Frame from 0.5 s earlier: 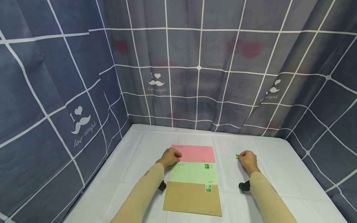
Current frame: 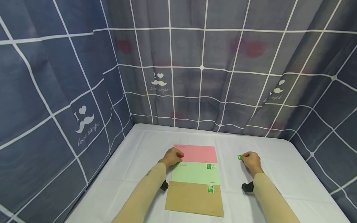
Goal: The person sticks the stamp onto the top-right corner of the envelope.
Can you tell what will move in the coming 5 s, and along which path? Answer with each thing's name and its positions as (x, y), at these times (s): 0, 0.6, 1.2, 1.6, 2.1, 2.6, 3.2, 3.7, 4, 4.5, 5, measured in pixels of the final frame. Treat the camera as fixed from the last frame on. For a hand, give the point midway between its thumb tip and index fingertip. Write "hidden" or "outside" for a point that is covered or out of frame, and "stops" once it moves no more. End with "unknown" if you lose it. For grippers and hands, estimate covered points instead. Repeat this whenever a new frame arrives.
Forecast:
green postage stamp: (240, 157) (239, 156) (230, 151) (224, 150) (216, 149) (208, 151) stops
right hand: (243, 159) (243, 158) (233, 153) (227, 151) (217, 150) (210, 153) (209, 154) stops

